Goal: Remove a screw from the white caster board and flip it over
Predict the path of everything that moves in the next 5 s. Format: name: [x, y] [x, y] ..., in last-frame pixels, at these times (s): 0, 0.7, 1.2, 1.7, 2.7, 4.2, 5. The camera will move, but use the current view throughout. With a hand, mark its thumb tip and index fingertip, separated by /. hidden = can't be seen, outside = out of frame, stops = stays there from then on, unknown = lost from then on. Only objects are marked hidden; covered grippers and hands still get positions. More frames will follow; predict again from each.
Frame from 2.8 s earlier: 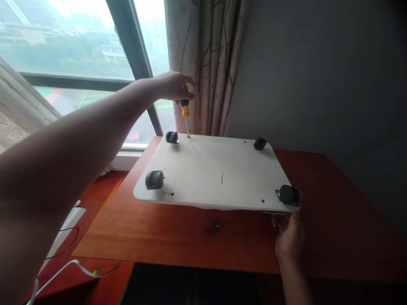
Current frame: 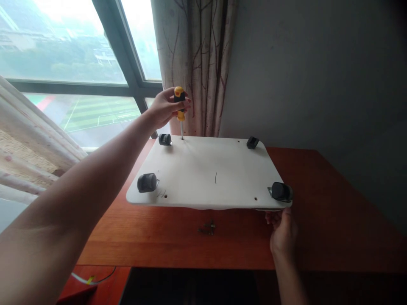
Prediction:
yellow and black screwdriver: [181, 114] [180, 113] [176, 113] [178, 115] [175, 113] [175, 110] [173, 109]
left hand: [189, 105]/[186, 96] [189, 104]/[185, 99] [183, 106]/[179, 97] [184, 107]/[179, 99] [182, 102]/[172, 92] [180, 95]/[170, 89] [178, 93]/[170, 88]

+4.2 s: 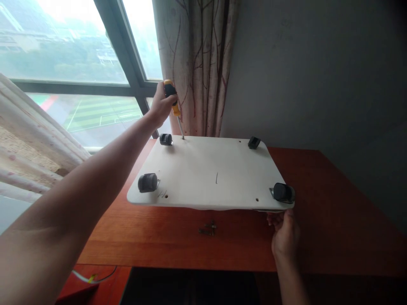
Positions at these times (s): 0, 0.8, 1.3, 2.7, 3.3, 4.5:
yellow and black screwdriver: [176, 109] [174, 109] [177, 112] [233, 205] [240, 216] [237, 216]
metal screw: [184, 137] [183, 137] [183, 137] [181, 137] [184, 136] [190, 128]
left hand: [181, 95]/[170, 89] [179, 92]/[171, 88] [188, 91]/[175, 91] [236, 213]/[258, 198] [182, 139]/[184, 137] [184, 126]/[186, 128]
right hand: [287, 210]/[274, 212] [287, 210]/[274, 212] [287, 209]/[274, 212] [257, 211]/[250, 204] [269, 224]/[260, 217] [267, 222]/[259, 217]

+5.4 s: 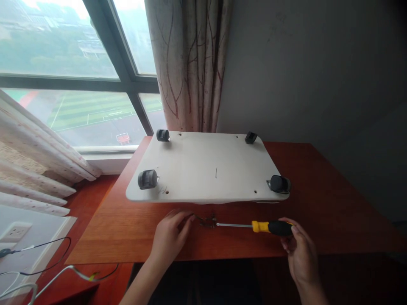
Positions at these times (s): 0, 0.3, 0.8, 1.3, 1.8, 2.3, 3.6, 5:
yellow and black screwdriver: [258, 226] [259, 224] [256, 224] [255, 224] [254, 223] [249, 224] [230, 224] [229, 227]
bunch of screws: [209, 224] [209, 224] [209, 222] [212, 222] [212, 223] [205, 223] [187, 225] [181, 223]
left hand: [191, 216]/[194, 217] [196, 217]/[198, 218] [199, 221]/[201, 217] [208, 227]/[216, 215] [211, 226]/[216, 219] [202, 225]/[206, 219] [187, 225]/[190, 218] [145, 219]/[148, 214]
right hand: [290, 224]/[281, 220] [290, 223]/[281, 220] [288, 222]/[279, 220] [286, 222]/[278, 219] [285, 222]/[277, 219] [277, 222]/[269, 220] [253, 228]/[245, 218] [276, 220]/[274, 210]

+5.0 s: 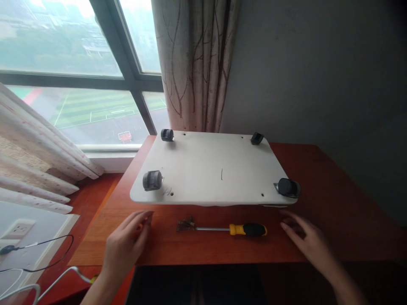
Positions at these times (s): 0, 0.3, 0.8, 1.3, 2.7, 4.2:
white caster board: [214, 166] [214, 166] [213, 166] [218, 129] [210, 166] [210, 164]
white scalloped rail: hidden hidden hidden [225, 111] [214, 193] [212, 183]
white scalloped rail: hidden hidden hidden [213, 164] [211, 135] [210, 134]
left hand: [149, 221]/[152, 216] [135, 181]/[136, 164] [147, 160]/[152, 151] [140, 135]/[137, 138] [154, 156]/[152, 166] [150, 185]/[151, 178]
right hand: [284, 224]/[281, 213] [291, 186]/[287, 171] [279, 171]/[273, 158] [295, 139]/[296, 146] [265, 157]/[266, 167] [274, 192]/[272, 184]

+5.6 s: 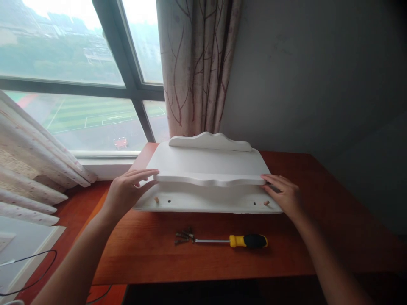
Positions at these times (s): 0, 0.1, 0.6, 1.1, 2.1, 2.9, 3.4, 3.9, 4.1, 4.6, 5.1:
white scalloped rail: [210, 142] [210, 142] [210, 142] [210, 142] [211, 142] [211, 142] [211, 139] [211, 140] [212, 144] [213, 151] [211, 153]
left hand: [157, 181]/[158, 173] [157, 181]/[158, 173] [156, 183]/[158, 176] [152, 164]/[154, 158] [178, 141]/[175, 138] [177, 140]/[175, 138] [175, 137]/[173, 134] [173, 139]/[173, 136] [175, 143]/[175, 141] [175, 151]/[174, 148] [163, 153]/[163, 149]
right hand: [264, 184]/[259, 178] [264, 184]/[258, 177] [263, 187]/[257, 183] [265, 172]/[263, 166] [246, 146]/[247, 143] [247, 145]/[247, 143] [249, 142]/[247, 141] [250, 144]/[250, 142] [252, 148]/[251, 145] [252, 157]/[250, 155] [264, 161]/[261, 159]

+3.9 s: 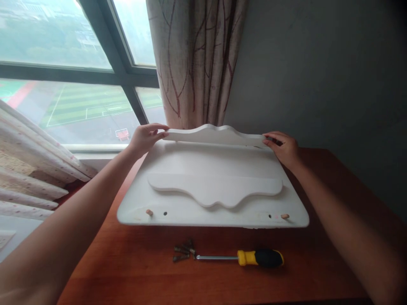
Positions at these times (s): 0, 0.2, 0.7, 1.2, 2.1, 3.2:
white caster board: [214, 175] [214, 175] [214, 175] [214, 175] [214, 175] [184, 156]
white scalloped rail: [216, 189] [216, 189] [216, 189] [216, 189] [216, 189] [180, 163]
white scalloped rail: [215, 136] [216, 140] [217, 149] [215, 151] [215, 151] [186, 135]
left hand: [170, 134]/[169, 130] [171, 140]/[172, 136] [171, 148]/[171, 145] [157, 152]/[158, 147] [125, 204]/[131, 189] [100, 175]/[107, 166]
right hand: [262, 140]/[261, 137] [264, 144]/[262, 141] [263, 156]/[260, 152] [279, 160]/[274, 158] [302, 203]/[293, 194] [257, 177]/[251, 169]

